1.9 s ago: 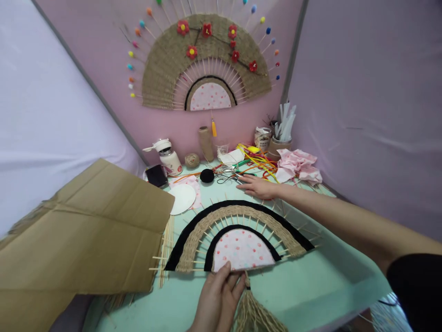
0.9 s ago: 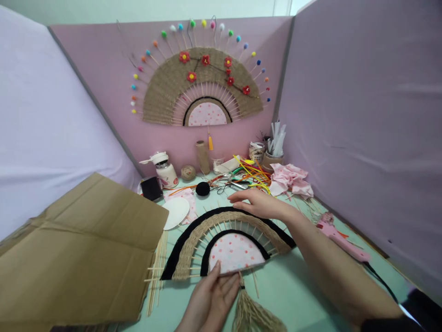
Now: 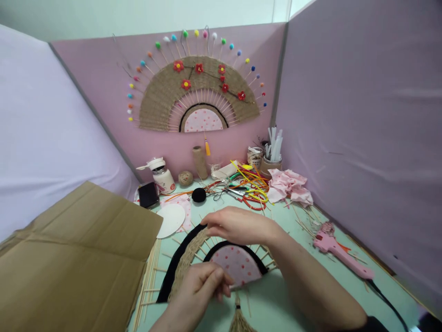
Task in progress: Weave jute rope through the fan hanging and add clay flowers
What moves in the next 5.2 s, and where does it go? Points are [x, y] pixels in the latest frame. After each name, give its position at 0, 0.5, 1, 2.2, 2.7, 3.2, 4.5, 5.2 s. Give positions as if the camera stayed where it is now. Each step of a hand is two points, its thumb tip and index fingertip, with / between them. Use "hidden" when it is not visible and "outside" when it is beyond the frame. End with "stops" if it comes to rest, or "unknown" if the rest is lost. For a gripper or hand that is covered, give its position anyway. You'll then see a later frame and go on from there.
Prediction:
white paper piece: [224, 172] [224, 172] [224, 171] [228, 187] stops
magenta clay packet: hidden hidden hidden [224, 171] [225, 171] [230, 157] [221, 189] [221, 189]
yellow clay packet: [247, 167] [247, 167] hidden [233, 166] [249, 169] stops
left hand: [224, 269]/[230, 288] [215, 263]/[222, 257] [210, 269]/[224, 262] unknown
right hand: [206, 235]/[204, 232] [183, 265]/[197, 261] [232, 164]/[229, 159] [233, 175]/[229, 176] [222, 170]/[223, 167] [227, 157]/[229, 152] [235, 164]/[238, 161] [227, 202]/[229, 206]

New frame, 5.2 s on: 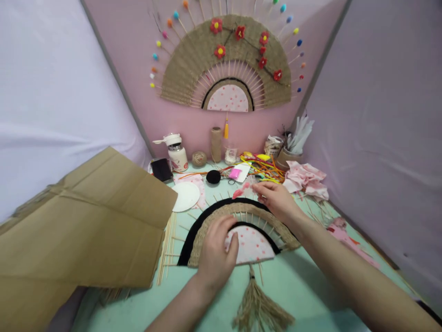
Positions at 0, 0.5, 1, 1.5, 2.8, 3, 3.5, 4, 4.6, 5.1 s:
clear bag of coral clay: [244, 190] [235, 219] [235, 223] [236, 219] [232, 224] [232, 223] [231, 222] [236, 218] [236, 220] [230, 215]
left hand: [234, 234]/[239, 220] [234, 225]/[234, 216] [232, 223]/[237, 221] [238, 229]/[234, 228] [236, 233]/[233, 249] [236, 233]/[234, 250] [243, 239]/[242, 249] [230, 218]/[228, 213] [231, 220]/[227, 226] [221, 213]/[220, 218]
right hand: [253, 185]/[252, 189] [239, 221]/[241, 227] [242, 218]/[242, 228] [246, 218]/[246, 226] [245, 230]/[242, 231] [242, 230]/[237, 225] [241, 230]/[230, 218] [243, 220]/[236, 215] [241, 224]/[236, 220] [245, 216]/[243, 214]

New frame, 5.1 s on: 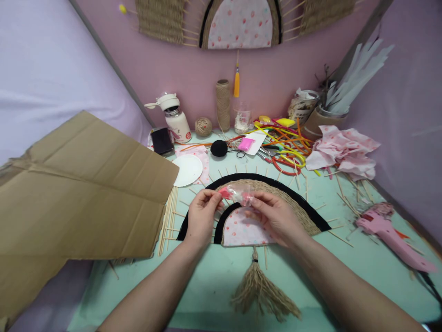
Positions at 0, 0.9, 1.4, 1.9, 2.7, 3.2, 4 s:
clear bag of coral clay: [231, 194] [209, 194] stops
coral clay lump: [249, 198] [238, 205] [239, 209] [246, 219] [248, 226] stops
small coral clay petal: hidden hidden hidden [263, 193] [248, 209] hidden hidden
left hand: [220, 192]/[219, 196] [241, 207]/[239, 204] [244, 211]/[238, 207] [245, 219]/[248, 217] [220, 190]/[241, 188] [206, 184]/[232, 179] [199, 185]/[228, 179]
right hand: [250, 197]/[247, 194] [244, 208]/[241, 207] [245, 212]/[242, 214] [261, 195]/[261, 190] [249, 211]/[246, 208] [228, 243]/[221, 216] [233, 235]/[223, 216]

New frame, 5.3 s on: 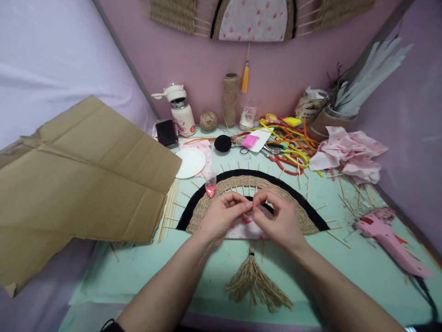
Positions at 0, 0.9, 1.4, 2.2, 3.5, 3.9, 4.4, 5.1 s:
small coral clay petal: [251, 205] [249, 201] [248, 200] [230, 199] hidden hidden hidden [224, 211]
left hand: [254, 203]/[248, 205] [244, 196]/[240, 188] [244, 198]/[241, 187] [221, 181]/[238, 177] [200, 177]/[232, 171] [205, 178]/[233, 173] [215, 181]/[244, 178] [210, 181]/[237, 177]
right hand: [255, 206]/[256, 208] [251, 218]/[251, 221] [252, 205]/[250, 206] [248, 212]/[244, 191] [228, 251]/[222, 204] [228, 253]/[223, 202] [230, 271]/[221, 207] [227, 262]/[220, 205]

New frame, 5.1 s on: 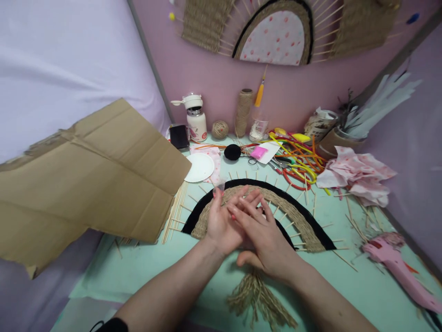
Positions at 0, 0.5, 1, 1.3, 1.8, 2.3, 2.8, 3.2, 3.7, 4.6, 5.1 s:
small coral clay petal: [233, 218] [234, 215] [235, 212] [243, 219] [282, 171] [273, 185] [272, 189] [270, 191] [270, 192] [271, 195] [271, 195]
left hand: [222, 187]/[247, 186] [219, 185]/[246, 185] [212, 182]/[238, 178] [222, 185]/[246, 183] [217, 182]/[240, 181] stops
right hand: [234, 270]/[230, 212] [233, 275]/[226, 219] [241, 244]/[233, 214] [248, 223]/[240, 212] [288, 171]/[290, 162] [277, 185]/[273, 178] [277, 189]/[270, 182] [275, 191]/[268, 184] [276, 192]/[268, 186] [287, 207]/[271, 195] [283, 206]/[270, 197]

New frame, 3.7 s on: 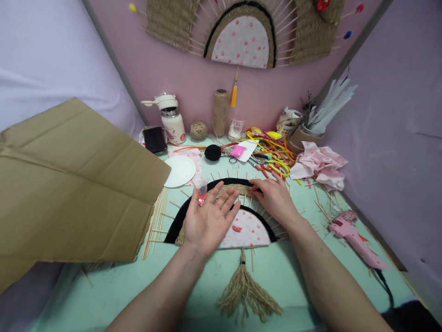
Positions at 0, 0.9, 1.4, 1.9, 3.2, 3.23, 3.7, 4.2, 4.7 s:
coral clay lump: [237, 229] [237, 229] [237, 229] hidden [245, 221] [245, 220] [244, 218] [242, 216] [226, 219]
left hand: [200, 187]/[221, 183] [201, 187]/[221, 183] [201, 187]/[221, 183] [242, 227]/[242, 226] [246, 222]/[242, 215] [245, 222]/[242, 215] [243, 228]/[243, 232] [246, 213]/[248, 222] [232, 196]/[232, 217]
right hand: [256, 189]/[249, 184] [267, 201]/[252, 192] [263, 201]/[251, 194] [272, 190]/[265, 184] [250, 222]/[248, 225] [250, 221]/[249, 224] [250, 209]/[249, 206] [247, 215]/[241, 216] [267, 195]/[263, 192]

